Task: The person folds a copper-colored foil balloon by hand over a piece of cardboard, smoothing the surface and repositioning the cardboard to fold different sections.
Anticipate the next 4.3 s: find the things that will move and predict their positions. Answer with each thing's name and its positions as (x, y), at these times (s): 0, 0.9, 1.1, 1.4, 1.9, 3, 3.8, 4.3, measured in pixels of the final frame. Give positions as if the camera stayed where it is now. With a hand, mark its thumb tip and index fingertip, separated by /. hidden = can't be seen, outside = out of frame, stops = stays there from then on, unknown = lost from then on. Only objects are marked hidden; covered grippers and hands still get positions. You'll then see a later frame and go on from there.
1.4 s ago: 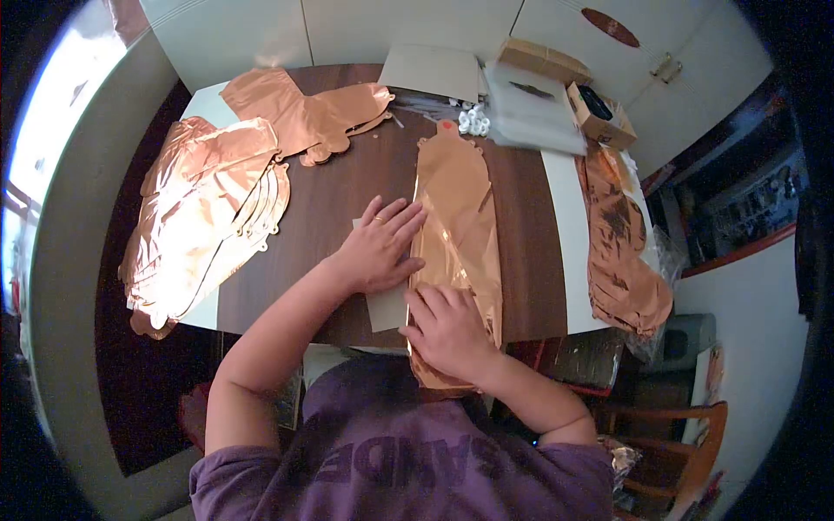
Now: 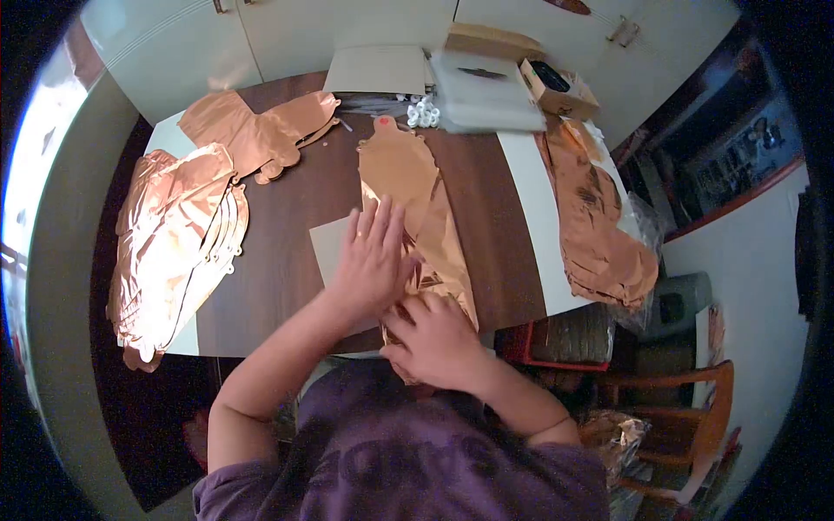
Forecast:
left hand: (413, 257)/(396, 204) (423, 272)/(387, 216) (423, 274)/(388, 218) (428, 266)/(393, 212) (432, 269)/(419, 218) (431, 252)/(418, 203) (440, 209)/(440, 172) (418, 276)/(412, 220)
right hand: (390, 351)/(390, 312) (434, 259)/(437, 211) (430, 271)/(437, 219) (427, 271)/(433, 220) (425, 225)/(436, 181) (454, 310)/(453, 262) (452, 320)/(454, 267) (449, 321)/(451, 268)

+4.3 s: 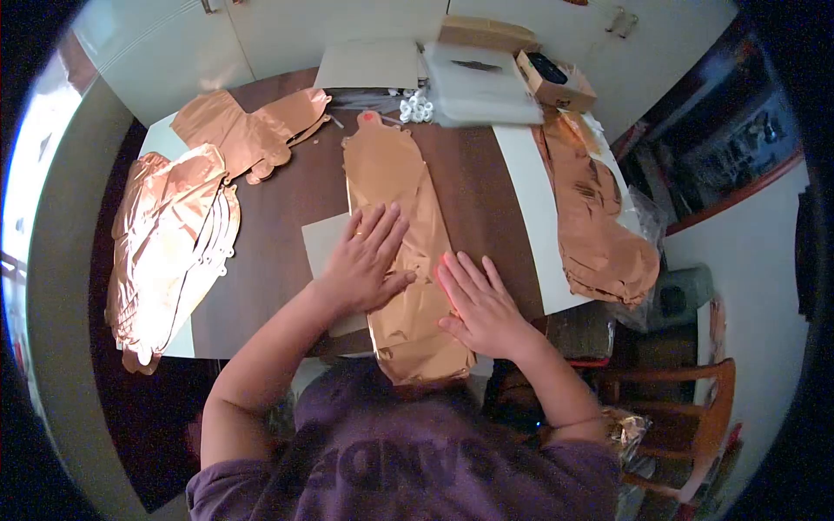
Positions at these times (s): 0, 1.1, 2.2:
folded copper foil balloon: (409, 245) (399, 258) (399, 258)
gray cardboard sheet: (322, 247) (266, 264) (400, 262)
left hand: (411, 275)/(404, 218) (227, 341)/(220, 310) (361, 341)/(362, 301)
right hand: (443, 321)/(444, 267) (436, 326)/(442, 273) (461, 326)/(483, 258)

